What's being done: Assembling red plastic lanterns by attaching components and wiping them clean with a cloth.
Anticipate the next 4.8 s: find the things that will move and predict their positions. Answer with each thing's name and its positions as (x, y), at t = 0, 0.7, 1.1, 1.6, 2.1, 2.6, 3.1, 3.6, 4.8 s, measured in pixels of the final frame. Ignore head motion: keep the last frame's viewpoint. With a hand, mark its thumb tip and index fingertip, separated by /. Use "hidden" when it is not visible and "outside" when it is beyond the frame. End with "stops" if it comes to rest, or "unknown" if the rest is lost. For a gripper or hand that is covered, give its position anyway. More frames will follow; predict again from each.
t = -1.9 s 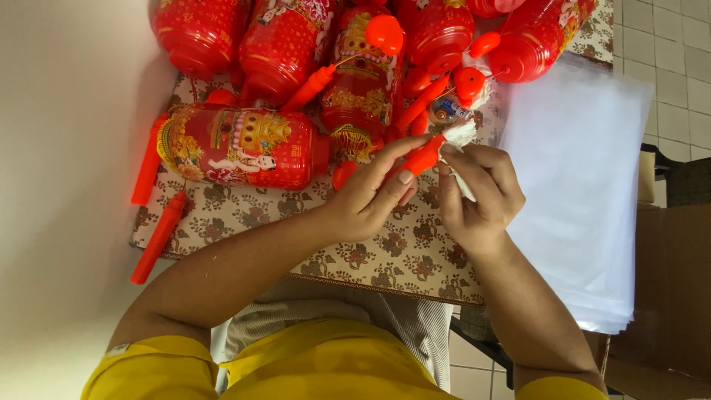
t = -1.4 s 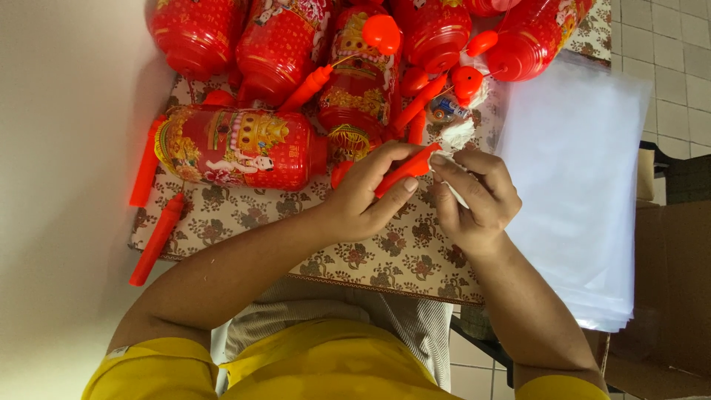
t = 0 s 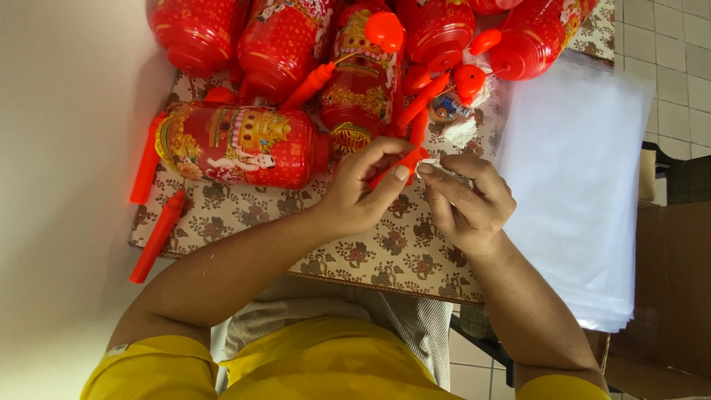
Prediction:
left hand: (403, 171)/(417, 154) (410, 171)/(426, 151) (412, 177)/(416, 148) (416, 185)/(417, 157) (411, 185)/(415, 157) (416, 181)/(415, 153) (403, 168)/(427, 148) (416, 178)/(422, 148) (407, 169)/(415, 147)

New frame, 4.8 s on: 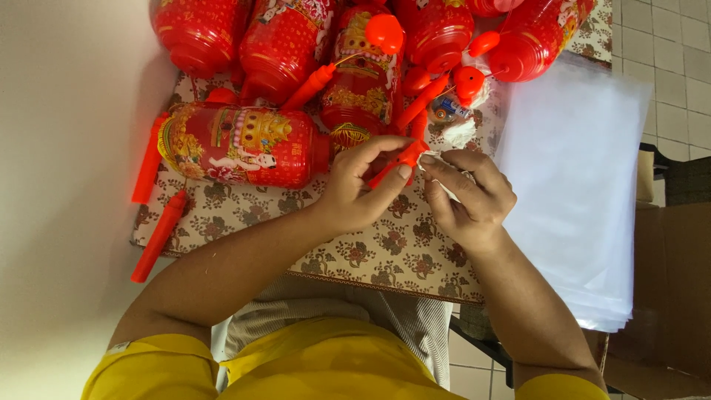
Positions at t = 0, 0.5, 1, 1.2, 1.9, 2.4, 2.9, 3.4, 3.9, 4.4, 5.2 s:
small white wiping cloth: (438, 177) (440, 181) (443, 184) (443, 184) (445, 186) (444, 186) (445, 187) (445, 189) (444, 188) (442, 188) (439, 180)

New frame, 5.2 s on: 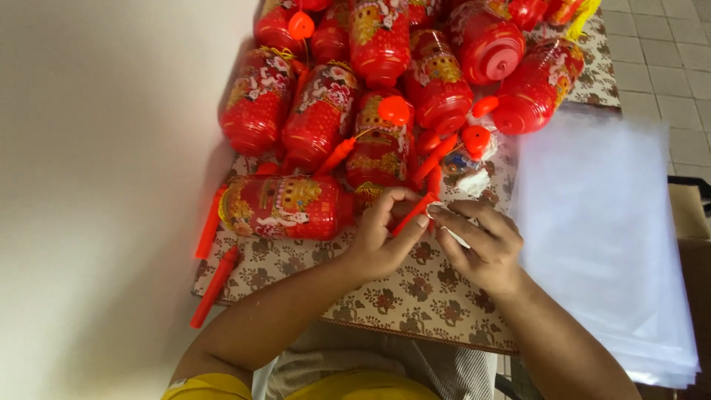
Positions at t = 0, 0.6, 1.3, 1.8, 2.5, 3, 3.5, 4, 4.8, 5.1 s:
red plastic handle tube: (413, 214) (415, 211) (412, 207) (417, 216) (398, 195) (451, 214) (477, 190) (464, 189) (462, 222) (454, 210)
small white wiping cloth: (449, 228) (452, 227) (458, 228) (441, 217) (477, 223) (453, 232) (487, 208) (482, 207) hidden hidden
left hand: (424, 222)/(420, 201) (420, 218)/(423, 206) (413, 213)/(428, 196) (417, 217)/(437, 198) (396, 195)/(412, 175) (410, 203)/(429, 182) (393, 226)/(412, 223) (378, 238)/(386, 226) (420, 216)/(426, 193) (419, 217)/(430, 192)
right hand: (443, 218)/(432, 215) (446, 215)/(433, 211) (452, 217)/(441, 206) (445, 221)/(433, 216) (467, 205)/(456, 218) (437, 220)/(429, 210) (457, 207)/(460, 194) (454, 211)/(452, 190) (451, 209)/(448, 196) (451, 205)/(451, 187)

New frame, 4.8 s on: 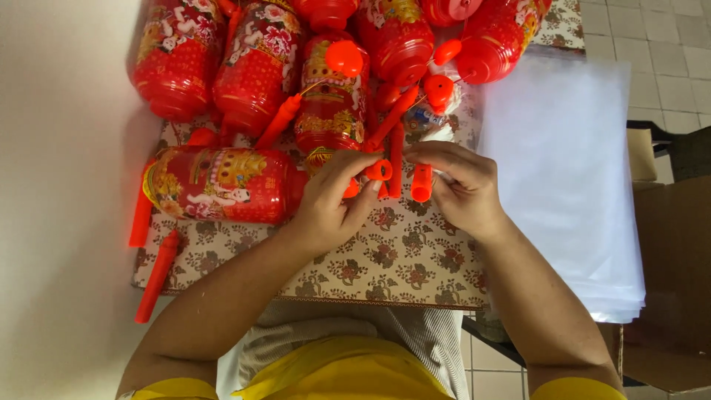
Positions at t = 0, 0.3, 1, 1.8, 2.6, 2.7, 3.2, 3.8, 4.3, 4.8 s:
red plastic handle tube: (422, 182) (413, 170) (426, 163) (427, 168) (421, 170) (423, 175) (412, 175) (428, 175) stops
small white wiping cloth: hidden hidden (467, 171) (464, 176) (463, 179) (462, 186) (455, 183) (467, 179) (463, 180) (461, 176)
left hand: (377, 181)/(381, 154) (375, 182)/(383, 154) (367, 171)/(371, 147) (373, 173)/(381, 156) (375, 173)/(380, 157) (375, 177)/(377, 162) (369, 171)/(369, 171) (382, 179)/(380, 165) stops
right hand: (410, 169)/(406, 156) (411, 164)/(408, 144) (431, 167)/(434, 156) (426, 175)/(429, 160) (422, 178)/(422, 157) (420, 188)/(422, 167) (414, 182)/(417, 170) (424, 185)/(431, 172) (422, 188)/(431, 157) (425, 175)/(424, 172)

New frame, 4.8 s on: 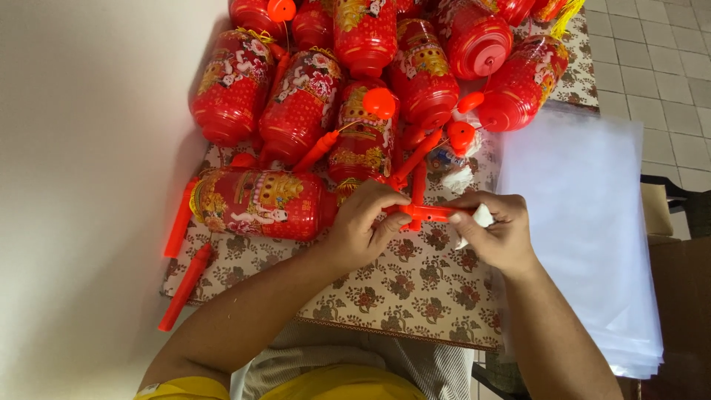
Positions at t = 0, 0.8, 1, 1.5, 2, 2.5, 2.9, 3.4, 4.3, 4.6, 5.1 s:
red plastic handle tube: (447, 214) (439, 214) (445, 218) (435, 216) (434, 217) (436, 214) (435, 215) (435, 214) (438, 212) (449, 199) (475, 202)
small white wiping cloth: (479, 219) (473, 221) (477, 229) (471, 226) (466, 226) (464, 225) (465, 225) (465, 227) (468, 220) (491, 215) (507, 216)
red decorated lantern with heart ornament on its cord: (263, 203) (263, 203) (263, 203) (263, 203) (263, 203) (263, 203) (263, 203) (263, 203) (263, 203) (263, 203) (278, 213)
left hand: (406, 214)/(407, 201) (403, 207)/(406, 197) (403, 212)/(406, 202) (395, 208)/(401, 203) (398, 208)/(401, 203) (398, 208)/(398, 204) (398, 207)/(399, 201) (397, 207)/(398, 202) (403, 210)/(403, 199) (395, 222)/(395, 199) (422, 228)/(421, 208)
right hand: (445, 215)/(444, 213) (433, 226)/(442, 207) (437, 231)/(449, 200) (436, 223)/(441, 210) (428, 228)/(438, 209) (427, 224)/(430, 196) (430, 224)/(439, 205) (429, 225)/(433, 207) (436, 216)/(437, 207) (466, 205)/(463, 199) (505, 207)/(482, 198)

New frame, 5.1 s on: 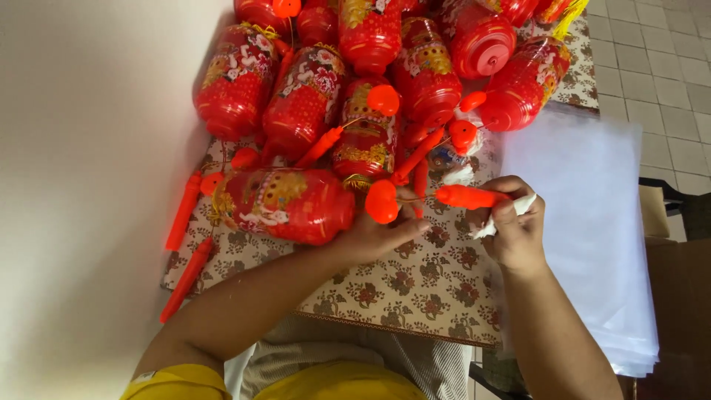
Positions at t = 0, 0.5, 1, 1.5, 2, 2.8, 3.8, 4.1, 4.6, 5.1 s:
red plastic handle tube: (478, 199) (510, 185) (516, 168) (518, 155) (470, 165) (428, 194) (416, 174) (416, 201) hidden hidden
small white wiping cloth: (509, 212) (515, 214) (516, 205) (516, 199) (498, 195) (443, 220) (456, 168) (451, 182) (424, 171) (427, 170)
red decorated lantern with heart ornament on its cord: (283, 204) (293, 188) (275, 273) (355, 265) (344, 290) (376, 275) (392, 263) (385, 283) (397, 285) (398, 288)
left hand: (424, 224)/(424, 205) (419, 219)/(380, 158) (346, 171)/(403, 171) (336, 201)/(414, 181) (362, 187)/(426, 168) (388, 187)/(391, 159) (406, 158)/(403, 145) (401, 182)/(394, 164) (406, 179)/(404, 170) (398, 175)/(399, 168)
right hand: (507, 203)/(485, 195) (539, 191)/(514, 182) (548, 177)/(520, 178) (548, 172)/(518, 173) (500, 172)/(479, 172) (420, 220)/(414, 203) (450, 158)/(441, 118) (451, 173)/(464, 173) (431, 186)/(424, 167) (424, 188)/(420, 179)

